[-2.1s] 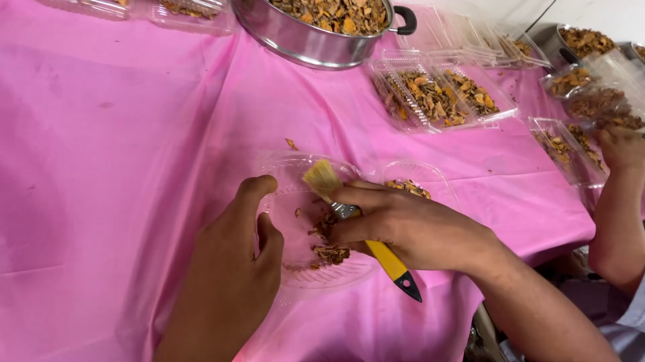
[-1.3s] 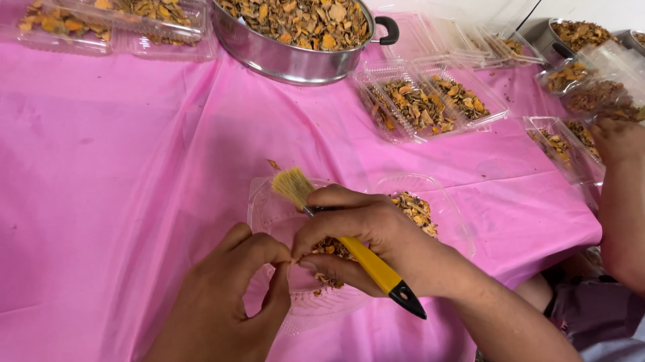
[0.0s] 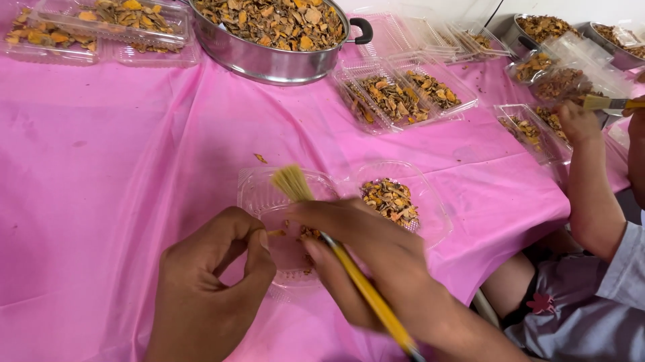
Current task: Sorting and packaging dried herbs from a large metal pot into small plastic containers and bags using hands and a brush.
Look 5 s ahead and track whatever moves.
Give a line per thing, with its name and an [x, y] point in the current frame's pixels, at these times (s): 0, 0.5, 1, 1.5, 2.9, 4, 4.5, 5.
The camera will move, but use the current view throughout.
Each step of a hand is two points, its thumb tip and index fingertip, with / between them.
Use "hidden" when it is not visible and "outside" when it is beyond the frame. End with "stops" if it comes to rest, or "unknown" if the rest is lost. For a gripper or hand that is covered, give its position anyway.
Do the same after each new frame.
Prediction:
yellow-handled brush: [350, 266] [368, 309] [384, 246] [414, 212] [356, 211] [363, 291] [365, 291] [357, 268]
open clear clamshell container: [338, 216] [338, 216] [338, 216] [341, 222] [322, 226] stops
left hand: [264, 240]/[262, 262] [259, 237]/[250, 265] [273, 240]/[279, 231] [250, 230]/[261, 197] [284, 249]/[295, 235] [275, 248]/[284, 235] [274, 246]/[279, 255] [272, 248]/[292, 237]
right hand: [313, 246]/[298, 217] [335, 281]/[319, 261] [328, 220]/[327, 216] [372, 216]/[359, 192] [297, 232]/[300, 222] [334, 284]/[318, 256] [336, 286]/[324, 258] [318, 244]/[303, 228]

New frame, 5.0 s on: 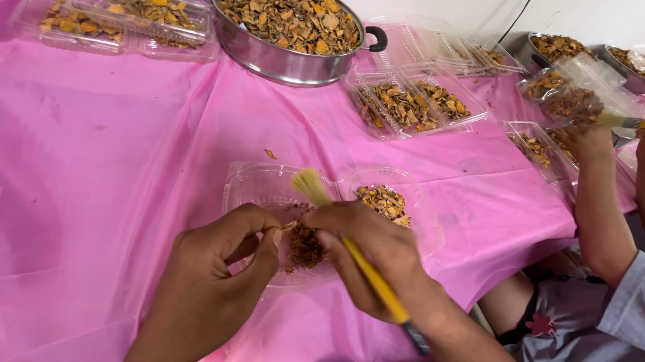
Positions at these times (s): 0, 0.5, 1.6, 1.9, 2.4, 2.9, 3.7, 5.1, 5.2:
yellow-handled brush: [360, 261] [356, 295] [432, 209] [357, 231] [332, 222] [316, 236] [367, 194] [317, 188] [320, 205]
left hand: [278, 238]/[297, 230] [262, 236]/[287, 239] [249, 224]/[250, 195] [235, 231]/[252, 197] [233, 221]/[241, 192] [242, 224]/[253, 210] [221, 225]/[239, 200] [217, 235]/[236, 216] [216, 236]/[238, 215]
right hand: [323, 236]/[310, 220] [318, 291]/[329, 254] [386, 204]/[388, 201] [319, 237]/[310, 232] [293, 233]/[293, 232] [295, 248]/[286, 251] [317, 219]/[314, 214] [291, 205]/[301, 196] [298, 221]/[298, 220]

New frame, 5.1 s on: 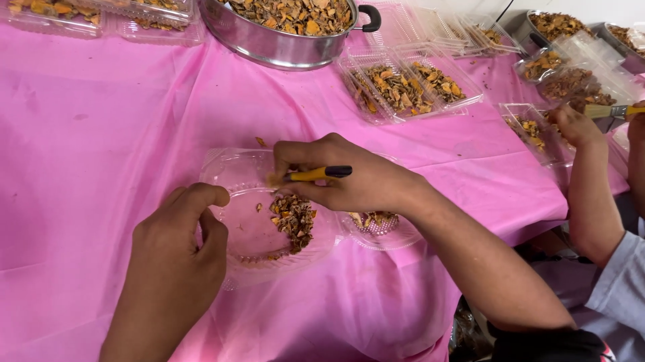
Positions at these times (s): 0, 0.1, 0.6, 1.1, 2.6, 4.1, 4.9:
yellow-handled brush: [309, 175] [313, 192] [354, 204] [378, 213] [386, 205] [380, 246] [394, 231]
left hand: [209, 225]/[228, 205] [209, 226]/[230, 204] [213, 214]/[223, 195] [300, 230]/[284, 243] [294, 234]/[277, 240] [270, 199]/[258, 223] [293, 194]/[305, 200]
right hand: [283, 193]/[293, 184] [291, 209]/[290, 208] [314, 208]/[305, 200] [341, 203]/[339, 194] [353, 197]/[346, 185] [351, 232]/[346, 218] [374, 226]/[379, 199]

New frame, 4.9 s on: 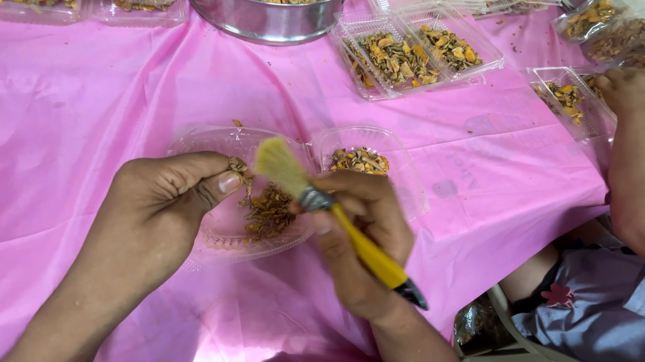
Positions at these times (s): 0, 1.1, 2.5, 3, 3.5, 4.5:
yellow-handled brush: [343, 223] [318, 242] [320, 284] [504, 262] [275, 193] [267, 195]
open clear clamshell container: [300, 187] [300, 187] [300, 187] [300, 187] [300, 183] [287, 186]
stringy dried herb piece: [240, 168] [235, 172] [276, 141] hidden hidden hidden
left hand: [242, 180]/[259, 187] [225, 192]/[233, 210] [275, 153]/[246, 191] [357, 146]/[327, 162] [181, 162]/[200, 134] [159, 178]/[173, 137]
right hand: [317, 217]/[328, 186] [292, 236]/[285, 210] [289, 260]/[287, 245] [471, 225]/[481, 209] [252, 193]/[232, 172] [257, 218]/[221, 214]

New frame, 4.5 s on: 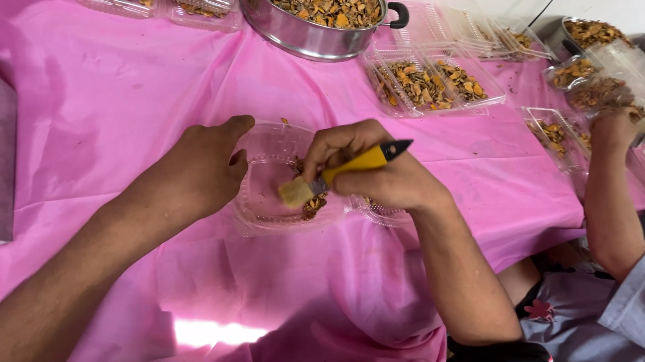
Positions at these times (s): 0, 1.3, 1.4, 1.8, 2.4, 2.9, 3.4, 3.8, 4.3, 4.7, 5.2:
yellow-handled brush: [346, 171] [411, 186] [413, 188] [404, 176] [367, 164] [377, 167] [376, 178] [385, 173] [372, 175] [353, 192] [352, 190]
curled dried herb piece: hidden hidden hidden hidden hidden hidden [302, 138] [298, 130] [290, 129] [286, 142] [291, 120]
left hand: [241, 153]/[249, 122] [302, 193]/[304, 194] [303, 195]/[307, 188] [317, 202]/[301, 144] [282, 183]/[284, 187] [287, 179]/[293, 187] [264, 156]/[302, 166] [276, 148]/[277, 156] [289, 134]/[294, 156] [273, 147]/[296, 155] [288, 126]/[307, 138]
right hand: [333, 190]/[308, 182] [392, 190]/[392, 170] [395, 191]/[395, 170] [389, 173]/[393, 155] [361, 160]/[343, 161] [366, 161]/[354, 166] [364, 172]/[353, 155] [373, 170]/[359, 154] [357, 173]/[366, 146] [337, 191]/[337, 173] [341, 192]/[348, 174]

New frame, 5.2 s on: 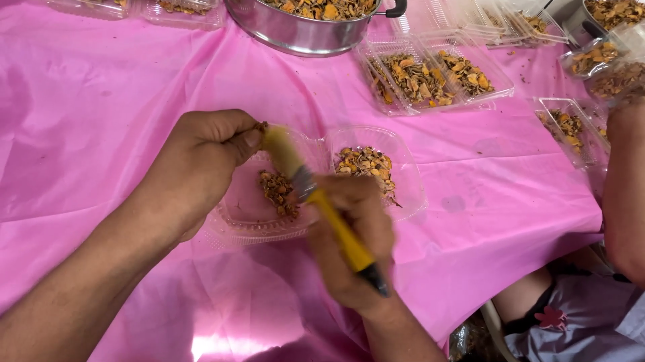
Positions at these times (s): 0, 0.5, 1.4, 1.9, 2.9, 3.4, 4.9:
yellow-handled brush: [326, 209] [328, 224] [368, 205] [362, 218] [309, 256] [319, 257] [325, 176]
curled dried herb piece: [262, 128] [266, 130] [276, 156] [269, 160] [313, 125] hidden hidden
left hand: [259, 135]/[280, 148] [265, 130]/[275, 150] [261, 162]/[282, 177] [257, 166]/[254, 190] [305, 125]/[280, 148] [376, 151]/[360, 151] [211, 145]/[212, 136]
right hand: [314, 211]/[321, 191] [319, 221]/[322, 210] [358, 204]/[365, 180] [347, 209]/[345, 205] [292, 246]/[290, 222] [295, 243]/[296, 224] [307, 188]/[297, 181]

